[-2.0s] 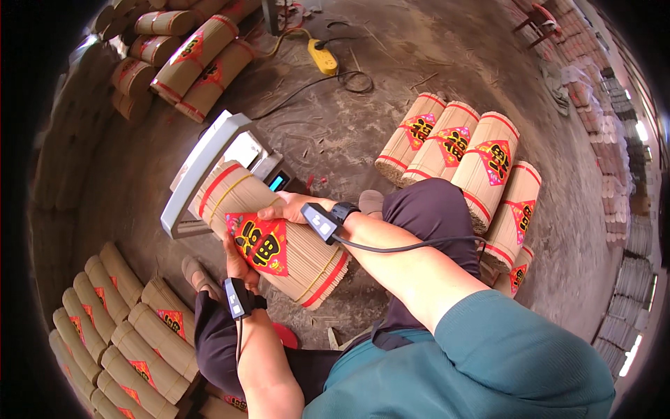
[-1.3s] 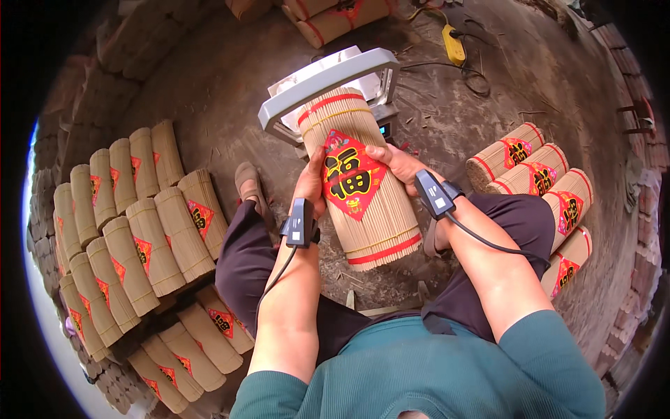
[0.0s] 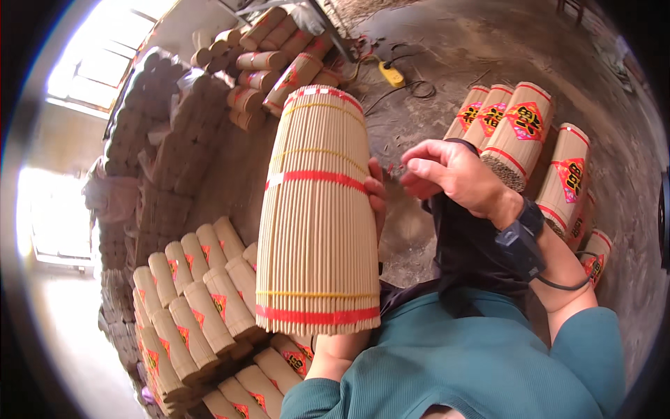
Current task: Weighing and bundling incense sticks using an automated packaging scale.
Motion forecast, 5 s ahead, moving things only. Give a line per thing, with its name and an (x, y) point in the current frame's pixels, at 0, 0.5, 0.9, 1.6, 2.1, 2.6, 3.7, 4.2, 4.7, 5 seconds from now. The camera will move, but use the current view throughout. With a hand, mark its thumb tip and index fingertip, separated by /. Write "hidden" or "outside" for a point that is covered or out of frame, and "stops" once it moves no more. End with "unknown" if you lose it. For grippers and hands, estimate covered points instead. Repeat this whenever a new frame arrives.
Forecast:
incense stick bundle with red label: (319, 207) (333, 212) (359, 196) (603, 241) (599, 250) (591, 238) (590, 244) stops
incense stick bundle with red label: (295, 356) (295, 356) (295, 356) (295, 356) (295, 356) (295, 356) (295, 356) (295, 356) (314, 339) (311, 340)
left hand: (321, 194)/(370, 162) (343, 179)/(397, 149) (376, 158)/(422, 151) (522, 125)/(519, 129) (254, 115)/(279, 116) (187, 150)/(209, 148) (216, 201)/(233, 199) (274, 331)/(281, 331) (321, 349)/(317, 357) (319, 342)/(315, 355)
right hand: (410, 162)/(402, 161) (424, 117)/(417, 106) (487, 158)/(466, 141) (623, 256)/(597, 232) (608, 256)/(598, 248) (594, 247)/(592, 239) (588, 264)/(584, 261) (505, 226)/(496, 205) (241, 303)/(253, 292) (259, 330)/(267, 331)

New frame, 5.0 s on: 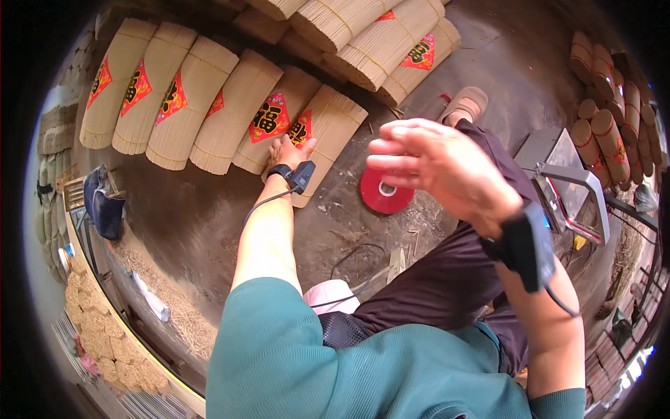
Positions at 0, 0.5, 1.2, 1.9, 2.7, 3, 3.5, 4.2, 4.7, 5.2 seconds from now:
incense stick bundle with red label: (319, 141) (317, 142) (341, 169) (303, 176) (643, 318) (605, 339) (571, 323) (560, 302) (554, 297) (547, 286)
left hand: (311, 143)/(283, 135) (324, 153)/(294, 146) (319, 136)/(322, 157) (257, 169)/(291, 168) (603, 154)/(623, 191) (587, 214)/(602, 249) (566, 232)/(579, 257) (554, 218)/(560, 247) (557, 233)/(551, 261) (555, 250)/(541, 234)
right hand: (397, 132)/(383, 137) (367, 160)/(372, 162) (341, 165)/(357, 175) (309, 184)/(333, 156) unknown

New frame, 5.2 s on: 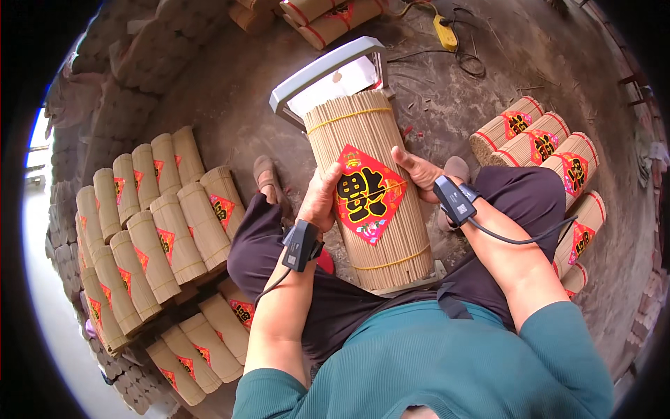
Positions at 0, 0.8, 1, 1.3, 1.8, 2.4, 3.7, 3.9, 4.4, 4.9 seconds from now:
incense stick bundle with red label: (368, 191) (366, 153) (363, 153) (361, 152) (365, 151) (367, 146) (358, 144) (346, 117) (343, 111) (343, 110)
left hand: (338, 165)/(349, 157) (323, 134)/(344, 136) (325, 134)/(342, 137) (327, 135)/(343, 137) (330, 131)/(348, 133) (331, 147)/(348, 149) (338, 151)/(344, 149) (329, 125)/(337, 126) (322, 110)/(336, 114) (325, 108)/(338, 113)
right hand: (400, 147)/(366, 156) (368, 108)/(354, 121) (365, 109)/(352, 124) (366, 110)/(353, 125) (369, 111)/(361, 132) (373, 138)/(379, 141) (372, 125)/(376, 137) (362, 99)/(367, 113) (359, 90)/(356, 102) (362, 88)/(358, 101)

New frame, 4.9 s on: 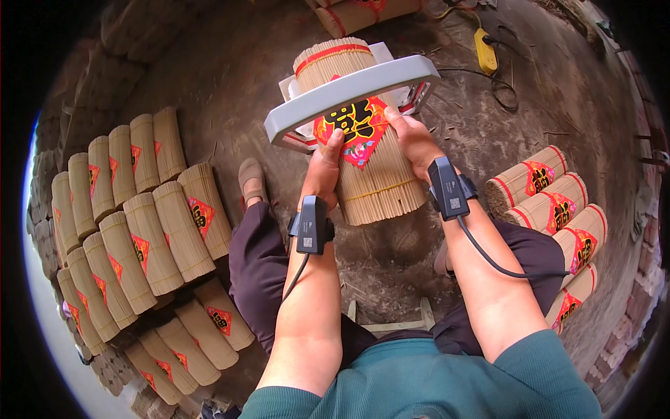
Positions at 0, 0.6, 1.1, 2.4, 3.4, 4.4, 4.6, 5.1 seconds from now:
incense stick bundle with red label: (358, 132) (354, 131) (357, 133) (364, 135) (465, 313) (402, 275) (398, 254) (381, 204)
left hand: (337, 131)/(351, 133) (332, 129)/(348, 139) (355, 163)/(353, 149) (345, 156)/(350, 145) (308, 340)/(363, 288) (294, 242)/(378, 210) (333, 218)/(373, 197) (349, 176)/(358, 168)
right hand: (388, 110)/(378, 122) (385, 112)/(381, 124) (378, 162)/(391, 127) (386, 161)/(386, 136) (590, 305)/(518, 278) (488, 276)/(417, 231) (448, 257)/(406, 215) (395, 195)/(392, 166)

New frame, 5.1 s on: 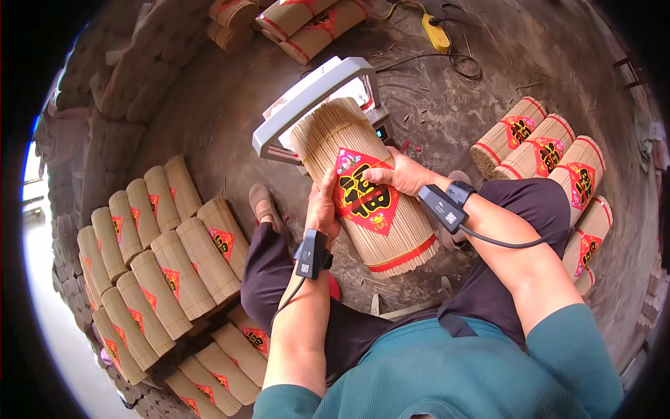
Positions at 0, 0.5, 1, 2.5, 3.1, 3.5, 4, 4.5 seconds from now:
incense stick bundle with red label: (364, 189) (355, 178) (360, 179) (361, 179) (364, 186) (395, 235) (411, 257) (420, 258)
left hand: (330, 171)/(341, 166) (327, 161)/(334, 159) (335, 160)/(339, 158) (335, 159)/(341, 157) (331, 162)/(347, 162) (348, 209)/(375, 216) (373, 227)/(395, 237) (367, 231)/(371, 237)
right hand: (365, 173)/(366, 154) (355, 160)/(359, 146) (364, 160)/(369, 152) (364, 160)/(366, 154) (363, 157)/(362, 164) (391, 187)/(379, 215) (404, 211)/(392, 238) (414, 198)/(420, 203)

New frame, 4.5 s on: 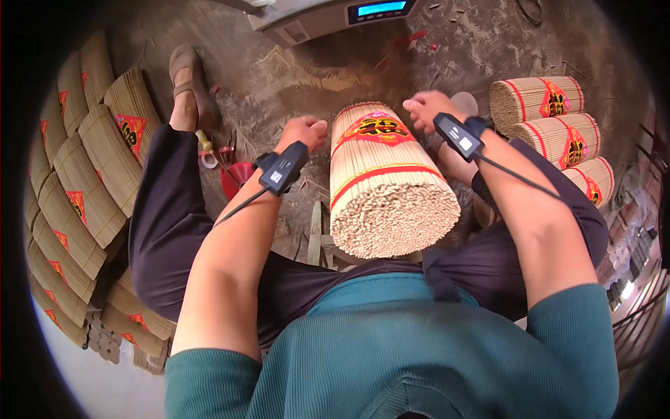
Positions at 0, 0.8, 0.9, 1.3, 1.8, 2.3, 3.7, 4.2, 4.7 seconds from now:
incense stick bundle with red label: (385, 176) (388, 192) (387, 193) (387, 193) (395, 189) (394, 191) stops
left hand: (326, 123)/(328, 132) (330, 124)/(332, 125) (329, 125)/(332, 128) (331, 128)/(331, 131) (333, 143)/(332, 140) (329, 142)/(330, 141) (353, 194)/(343, 171) (354, 196)/(338, 168) (342, 188)/(323, 178)
right hand: (402, 102)/(405, 109) (384, 108)/(388, 110) (383, 108)/(387, 109) (390, 109)/(385, 108) (402, 117)/(405, 119) (398, 117)/(400, 118) (422, 184)/(421, 138) (433, 184)/(430, 138) (430, 180)/(438, 146)

